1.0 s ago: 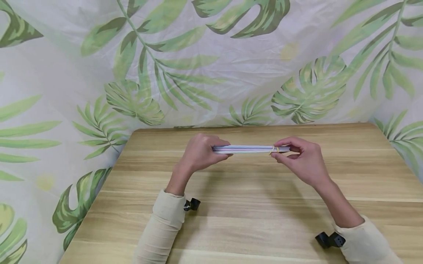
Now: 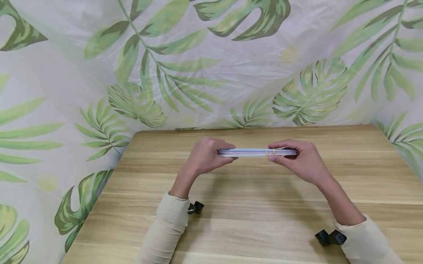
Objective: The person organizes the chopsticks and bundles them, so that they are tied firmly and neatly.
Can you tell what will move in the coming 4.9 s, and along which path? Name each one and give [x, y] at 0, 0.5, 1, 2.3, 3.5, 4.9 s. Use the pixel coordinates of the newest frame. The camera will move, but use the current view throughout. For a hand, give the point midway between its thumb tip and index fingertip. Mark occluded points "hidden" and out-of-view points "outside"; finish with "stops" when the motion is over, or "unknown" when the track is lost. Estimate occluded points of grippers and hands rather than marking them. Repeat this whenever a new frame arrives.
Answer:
bundle of pastel chopsticks: [255, 153] [253, 155] [254, 151] [250, 154] [247, 156] [251, 159]
yellow rubber band: [271, 152] [268, 155] [265, 151] [264, 154] [261, 157] [259, 160]
left hand: [228, 155] [228, 156] [228, 154] [230, 156] [231, 157] [236, 160]
right hand: [261, 153] [257, 155] [259, 152] [255, 157] [253, 159] [249, 161]

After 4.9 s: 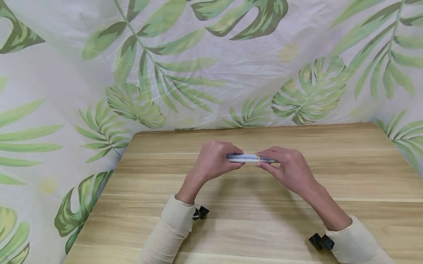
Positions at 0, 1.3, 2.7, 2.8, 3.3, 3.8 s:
bundle of pastel chopsticks: [250, 158] [255, 156] [251, 164] [251, 164] [251, 170] [249, 177]
yellow rubber band: [258, 159] [251, 156] [249, 164] [249, 164] [248, 169] [247, 176]
left hand: [235, 159] [232, 158] [218, 165] [218, 166] [219, 169] [220, 176]
right hand: [248, 161] [270, 158] [267, 165] [268, 165] [268, 170] [266, 175]

